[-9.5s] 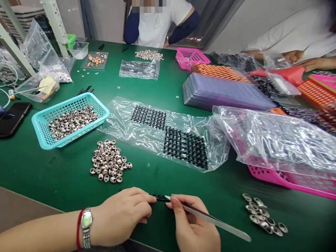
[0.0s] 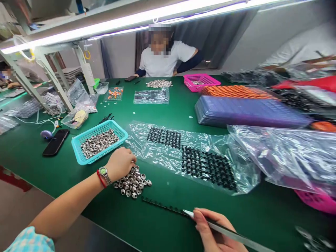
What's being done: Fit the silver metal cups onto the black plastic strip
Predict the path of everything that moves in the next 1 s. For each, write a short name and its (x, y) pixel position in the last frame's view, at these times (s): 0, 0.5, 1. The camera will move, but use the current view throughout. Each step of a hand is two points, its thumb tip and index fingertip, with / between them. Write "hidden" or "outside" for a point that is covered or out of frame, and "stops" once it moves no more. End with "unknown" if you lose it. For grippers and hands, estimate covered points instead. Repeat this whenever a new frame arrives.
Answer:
black plastic strip: (164, 206) (172, 209) (175, 210)
left hand: (138, 164)/(134, 163) (166, 216)/(161, 216) (162, 222)/(164, 226)

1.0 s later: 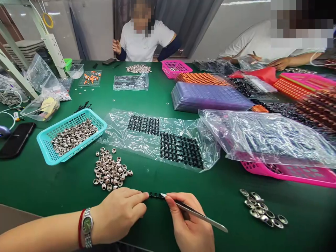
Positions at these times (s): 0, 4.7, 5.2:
black plastic strip: (153, 195) (137, 200) (137, 200)
silver metal cup: hidden (149, 235) (102, 175)
left hand: (142, 211)/(144, 213) (163, 246)/(157, 241) (102, 174)/(105, 171)

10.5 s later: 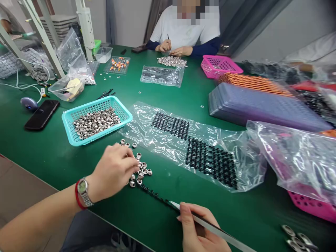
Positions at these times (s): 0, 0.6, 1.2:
left hand: (134, 162)/(134, 164) (145, 179)/(144, 184) (155, 203)/(156, 206)

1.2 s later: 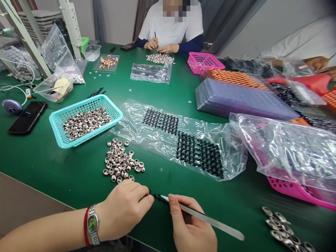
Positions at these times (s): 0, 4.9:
left hand: (149, 200)/(150, 203) (84, 139)/(83, 126)

